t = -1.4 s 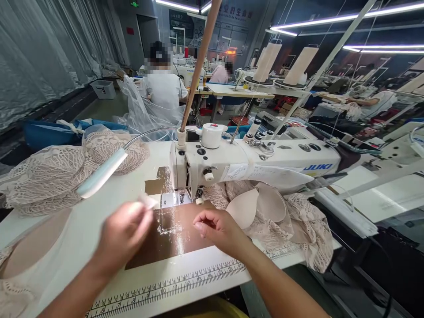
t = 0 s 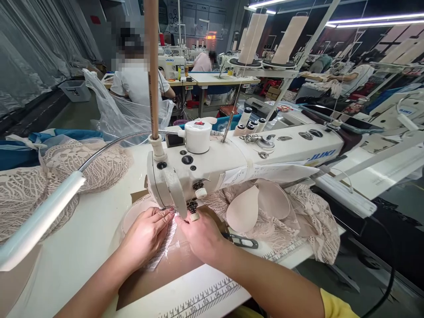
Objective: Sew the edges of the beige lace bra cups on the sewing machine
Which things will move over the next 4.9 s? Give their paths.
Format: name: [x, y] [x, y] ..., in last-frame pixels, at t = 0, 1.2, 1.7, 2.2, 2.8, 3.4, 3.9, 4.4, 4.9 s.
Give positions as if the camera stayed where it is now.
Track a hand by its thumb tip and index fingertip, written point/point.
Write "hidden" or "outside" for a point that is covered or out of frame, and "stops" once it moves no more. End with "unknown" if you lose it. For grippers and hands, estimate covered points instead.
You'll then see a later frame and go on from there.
beige lace bra cup: [147, 231] [15, 301] stops
beige lace bra cup: [15, 283] hidden outside [234, 252] outside outside outside outside outside
right hand: [185, 223]/[177, 217] [182, 234]/[172, 226] outside outside outside outside/[213, 297] outside outside/[211, 316] outside

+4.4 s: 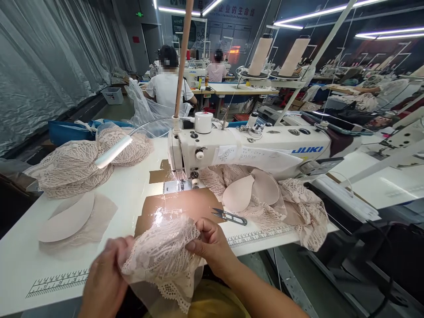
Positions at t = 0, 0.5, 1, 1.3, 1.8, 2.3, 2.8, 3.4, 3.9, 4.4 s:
beige lace bra cup: [164, 258] [170, 264] [172, 258] [176, 255] [155, 232] [159, 202] [160, 197] [160, 192] [158, 191] [164, 207]
left hand: [130, 246]/[140, 243] [173, 267]/[174, 263] [164, 245]/[170, 238] [170, 231]/[173, 237] [138, 211]/[141, 206] [175, 202]/[180, 209] [182, 199]/[184, 204] [180, 193]/[182, 197] [174, 190]/[181, 189] [170, 217]/[180, 217]
right hand: [187, 245]/[199, 242] [168, 250]/[178, 255] [178, 229]/[183, 237] [181, 226]/[186, 233] [191, 206]/[192, 212] [192, 198]/[185, 202] [192, 203]/[186, 203] [190, 198]/[183, 193] [195, 203]/[183, 196] [192, 201]/[183, 199]

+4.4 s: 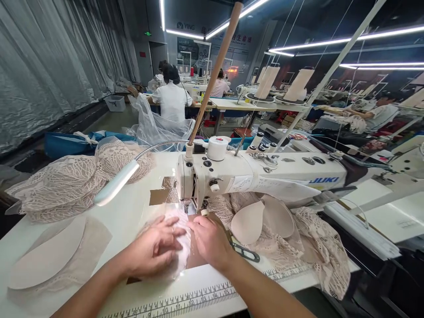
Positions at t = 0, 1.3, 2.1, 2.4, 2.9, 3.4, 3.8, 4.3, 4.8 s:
beige lace bra cup: [166, 238] [176, 268] [166, 254] [158, 241] [156, 241] [152, 238] [153, 237] stops
left hand: [173, 253]/[184, 252] [182, 236]/[188, 231] [174, 224]/[187, 215] [177, 242]/[182, 235] [172, 239]/[171, 246] [173, 249]/[186, 248] [175, 247]/[186, 248] [178, 249]/[190, 244] [175, 243]/[185, 235]
right hand: [198, 230]/[187, 227] [201, 236]/[191, 231] [195, 231]/[188, 224] [201, 225]/[192, 224] [202, 242]/[191, 238] [203, 261]/[189, 254] [203, 259]/[190, 253] [204, 255]/[192, 249] [203, 255]/[194, 251]

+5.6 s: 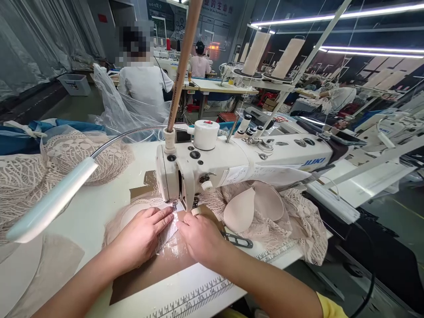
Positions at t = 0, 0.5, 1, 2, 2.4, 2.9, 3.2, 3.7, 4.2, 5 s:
beige lace bra cup: [140, 223] [139, 212] [137, 208] [149, 251] [150, 249] [148, 247] [148, 246] [148, 241] [147, 229] [144, 219]
left hand: [156, 229]/[175, 217] [162, 226]/[177, 219] [161, 216]/[175, 215] [168, 225]/[175, 220] [170, 225]/[177, 215] [161, 225]/[169, 220] [161, 230]/[171, 221] [166, 229]/[174, 220] [162, 226]/[174, 220] [165, 221]/[173, 218]
right hand: [191, 233]/[184, 233] [188, 227]/[178, 221] [188, 224]/[175, 211] [186, 218]/[180, 218] [186, 219]/[180, 218] [187, 221]/[179, 221] [186, 225]/[181, 227] [187, 226]/[177, 221] [186, 224]/[177, 220] [188, 223]/[179, 222]

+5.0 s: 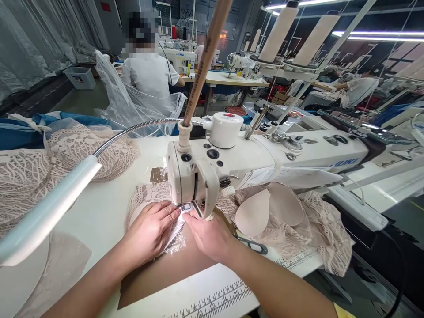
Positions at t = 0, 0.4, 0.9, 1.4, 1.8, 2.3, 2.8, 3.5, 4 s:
left hand: [174, 222]/[181, 219] [176, 233]/[183, 222] [176, 229]/[185, 222] [176, 233]/[183, 224] [172, 234]/[175, 232] [173, 233]/[172, 238] [177, 237]/[180, 239] [179, 229]/[180, 227] [177, 226]/[174, 230]
right hand: [197, 225]/[187, 223] [194, 219]/[186, 215] [195, 225]/[184, 219] [195, 230]/[188, 230] [198, 224]/[188, 222] [198, 226]/[194, 231] [197, 223]/[189, 225] [194, 233]/[189, 237] [196, 226]/[184, 219]

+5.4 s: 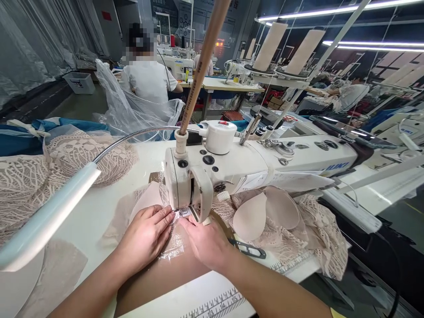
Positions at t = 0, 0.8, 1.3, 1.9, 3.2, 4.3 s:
beige lace bra cup: [26, 283] [26, 283] outside [161, 255] [172, 261] [159, 258]
beige lace bra cup: [142, 210] [129, 199] stops
left hand: [170, 225]/[173, 226] [142, 213]/[146, 194] outside [157, 229]/[161, 217] [174, 244]/[180, 222] [163, 233]/[176, 223]
right hand: [192, 233]/[182, 224] [190, 230]/[179, 223] [189, 233]/[179, 227] [184, 256]/[192, 263] [186, 235]/[185, 227] [191, 226]/[190, 225]

